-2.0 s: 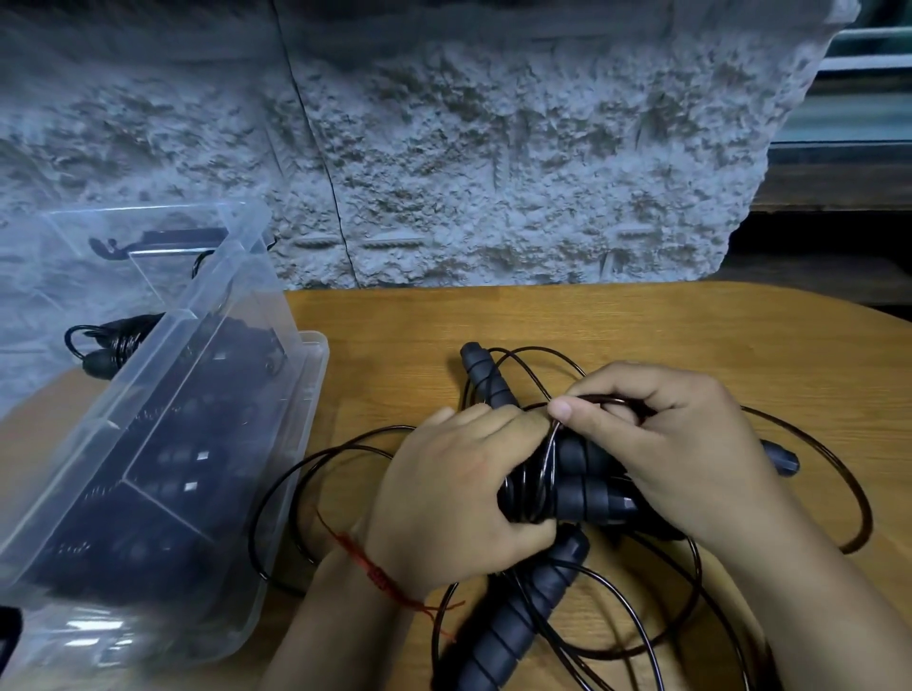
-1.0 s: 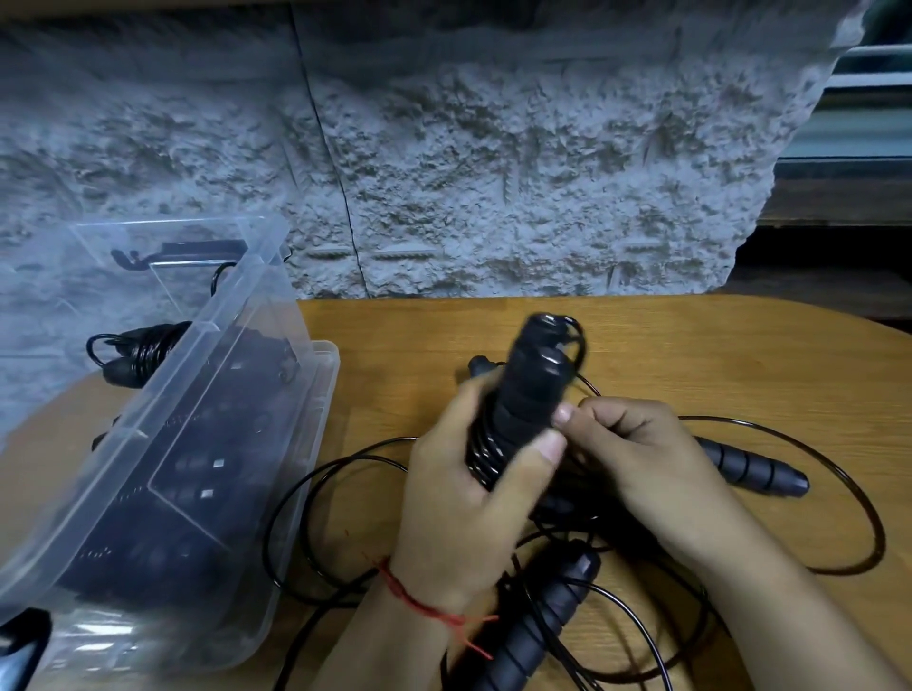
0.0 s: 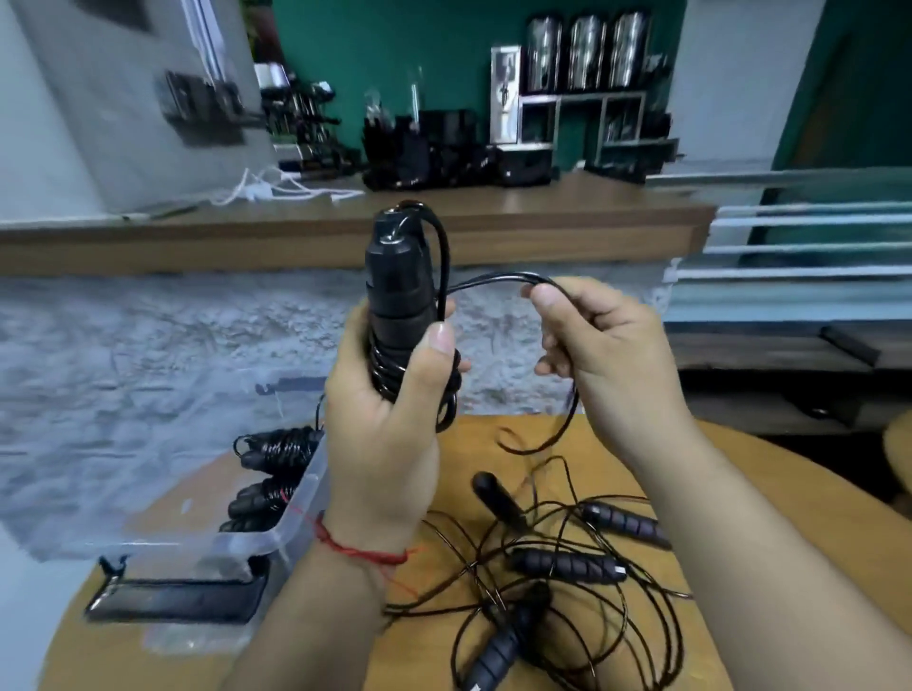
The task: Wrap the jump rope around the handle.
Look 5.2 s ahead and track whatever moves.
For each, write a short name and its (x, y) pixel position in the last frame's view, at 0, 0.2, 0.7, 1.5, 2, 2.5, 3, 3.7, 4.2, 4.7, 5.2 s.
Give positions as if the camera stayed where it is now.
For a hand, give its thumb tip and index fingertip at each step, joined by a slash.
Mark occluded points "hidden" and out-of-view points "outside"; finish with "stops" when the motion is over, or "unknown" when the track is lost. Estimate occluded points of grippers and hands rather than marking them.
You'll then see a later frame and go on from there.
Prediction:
black jump rope wound around its handles: (408, 349) (391, 319) (333, 359) (450, 406) (448, 442) (455, 449) (476, 464) (511, 496) (501, 497) (451, 456) (472, 455)
left hand: (440, 323)/(437, 292) (439, 285)/(420, 244) (391, 327)/(372, 311) (477, 388)/(467, 393) (461, 429)/(467, 428) (494, 456)/(458, 433) (483, 477)/(466, 423) (552, 529)/(510, 448) (517, 468)/(524, 459) (466, 450)/(462, 448) (461, 450)/(470, 434)
right hand: (541, 292)/(525, 300) (557, 195)/(534, 204) (561, 307)/(539, 336) (524, 414)/(534, 414) (501, 418)/(512, 440) (484, 447)/(493, 469) (478, 486)/(504, 488) (507, 456)/(504, 446) (506, 455)/(518, 462) (486, 448)/(498, 466) (494, 458)/(509, 473)

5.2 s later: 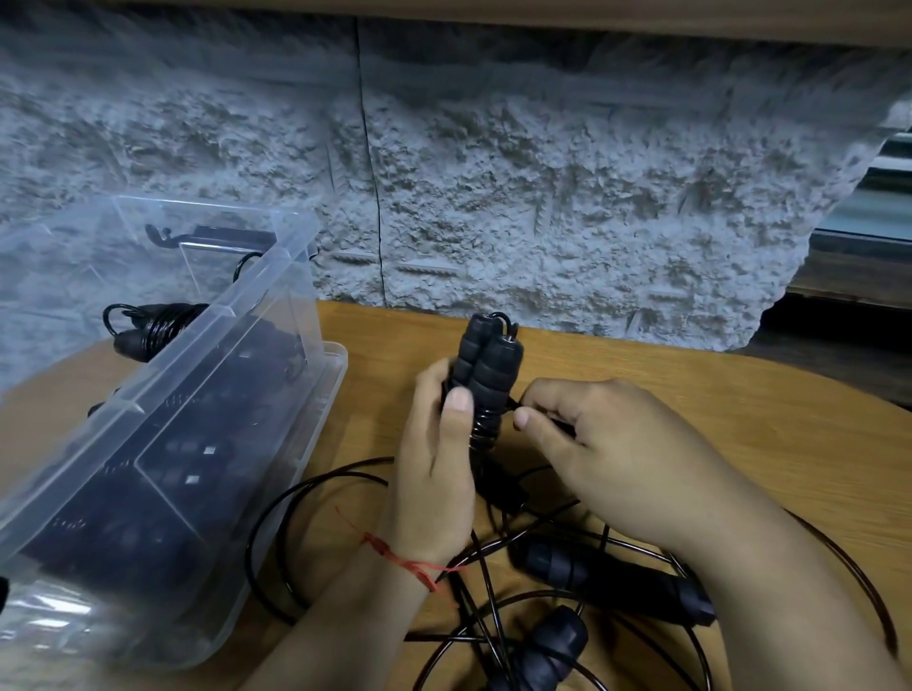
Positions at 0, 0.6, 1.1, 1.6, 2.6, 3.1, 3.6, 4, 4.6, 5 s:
black jump rope wound around its handles: (480, 399) (498, 400) (501, 405) (501, 377) (488, 399) (424, 389) (454, 392) (497, 400) (535, 452) (557, 470)
left hand: (463, 390)/(482, 362) (521, 419)/(483, 355) (462, 379)/(561, 408) (502, 389)/(493, 349) (523, 396)/(508, 388) (455, 372)/(436, 376) (456, 374)/(462, 361) (503, 402)/(482, 365) (499, 443)/(519, 400) (527, 451)/(527, 419)
right hand: (518, 411)/(540, 438) (517, 388)/(521, 387) (542, 380)/(525, 393) (546, 370)/(523, 371) (540, 406)/(539, 427) (503, 410)/(470, 382) (479, 462)/(454, 422) (514, 435)/(500, 407) (547, 396)/(566, 415) (588, 426)/(599, 448)

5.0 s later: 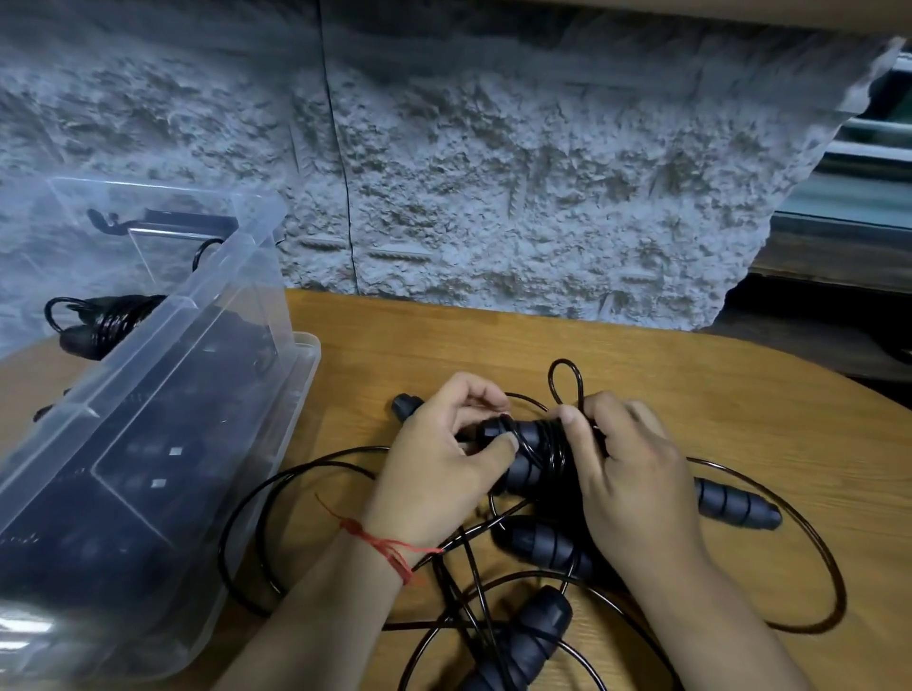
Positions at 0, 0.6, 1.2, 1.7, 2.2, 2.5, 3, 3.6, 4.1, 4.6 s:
black jump rope wound around its handles: (542, 456) (549, 459) (553, 468) (544, 477) (556, 477) (558, 482) (556, 472) (575, 434) (578, 456) outside
left hand: (512, 438)/(512, 407) (527, 437)/(526, 447) (538, 453)/(548, 441) (538, 460)/(502, 468) (541, 445)/(496, 448) (540, 442)/(493, 459) (507, 402)/(505, 398) (522, 385)/(540, 418) (493, 369)/(511, 422) (368, 511)/(479, 539)
right hand: (572, 412)/(582, 432) (577, 424)/(552, 438) (570, 425)/(540, 456) (551, 436)/(548, 457) (524, 488)/(524, 449) (519, 492)/(530, 465) (521, 506)/(536, 402) (543, 468)/(582, 371) (538, 498)/(570, 390) unknown

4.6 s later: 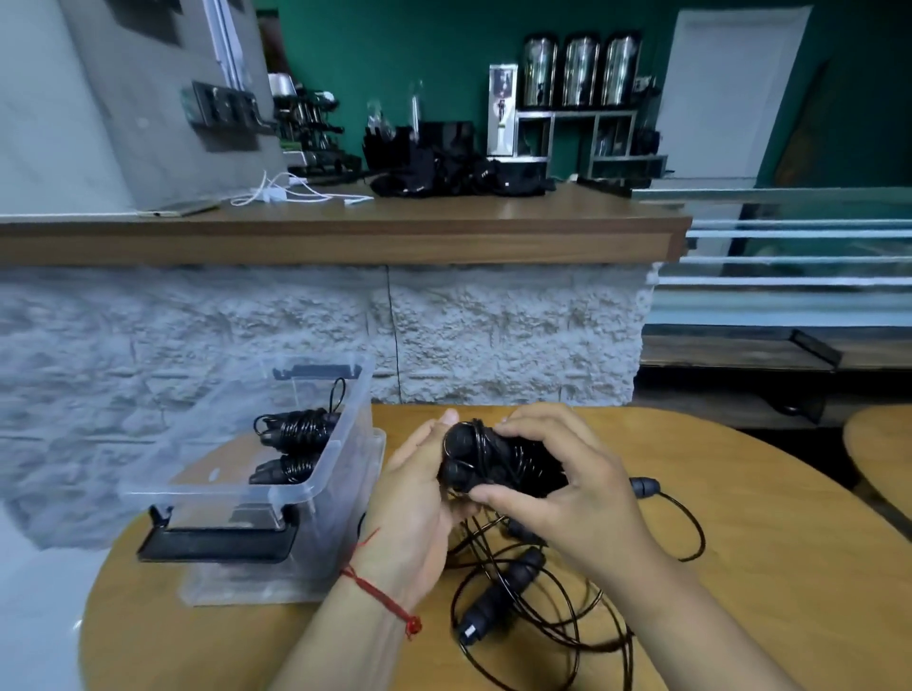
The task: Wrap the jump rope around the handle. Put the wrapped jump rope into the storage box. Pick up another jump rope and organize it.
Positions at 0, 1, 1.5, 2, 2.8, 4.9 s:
black jump rope wound around its handles: (502, 462) (274, 387) (226, 394) (241, 372) (264, 456) (287, 440)
left hand: (453, 413)/(473, 427) (288, 374)/(236, 334) (252, 375)/(207, 349) (167, 379)/(159, 350) (182, 439)/(184, 398) unknown
right hand: (478, 485)/(498, 427) (349, 432)/(343, 393) (288, 430)/(300, 393) (253, 404)/(275, 347) (292, 477)/(280, 429) (618, 499)/(603, 495)

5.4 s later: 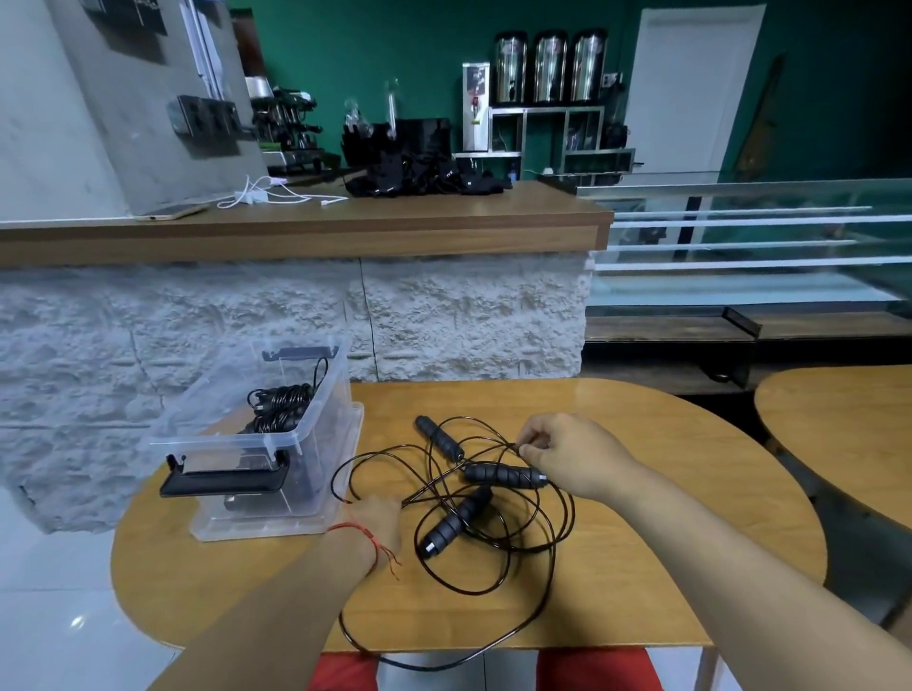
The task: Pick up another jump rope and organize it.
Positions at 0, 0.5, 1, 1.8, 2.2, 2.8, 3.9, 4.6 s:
black jump rope with foam handles: (475, 470) (475, 470) (459, 451) (475, 353) (514, 370) (480, 402) (458, 386) (457, 387)
black jump rope with foam handles: (475, 516) (475, 516) (475, 516) (475, 516) (475, 516) (475, 516) (491, 483) (485, 441)
right hand: (522, 444)/(518, 447) (438, 502)/(441, 486) (452, 405)/(453, 404) (511, 390)/(509, 406) (519, 275)/(507, 280) (481, 344)/(480, 338) (480, 400)/(481, 398) (467, 375)/(464, 375)

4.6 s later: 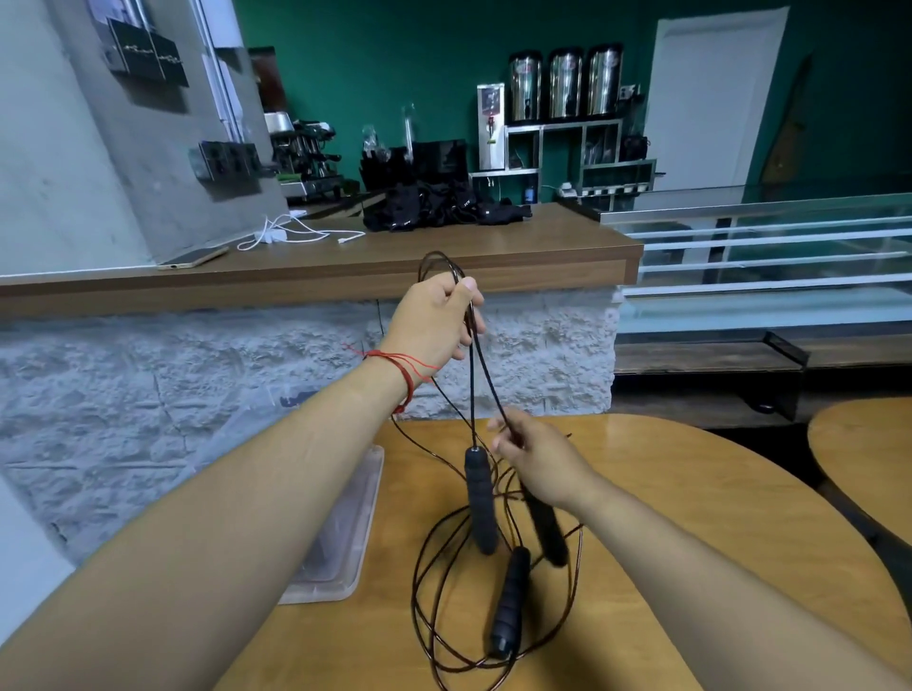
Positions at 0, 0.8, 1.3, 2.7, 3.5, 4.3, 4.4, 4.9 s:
black jump rope with foam handles: (482, 435) (436, 416) (410, 461) (369, 417) (422, 363) (361, 252) (368, 254) (322, 250)
black jump rope with foam handles: (519, 570) (519, 570) (519, 570) (519, 570) (519, 570) (519, 570) (501, 524) (502, 507)
left hand: (464, 282)/(476, 307) (465, 264)/(471, 286) (430, 376)/(419, 406) (378, 320)/(376, 358) (442, 298)/(445, 343) (355, 155)/(383, 195) (368, 158)/(394, 197) (315, 147)/(338, 187)
right hand: (493, 437)/(490, 438) (529, 301)/(472, 326) (534, 311)/(511, 320) (434, 334)/(422, 368) (443, 279)/(445, 258) (533, 448)/(518, 438) (494, 437)/(475, 423) (465, 422)/(476, 454)

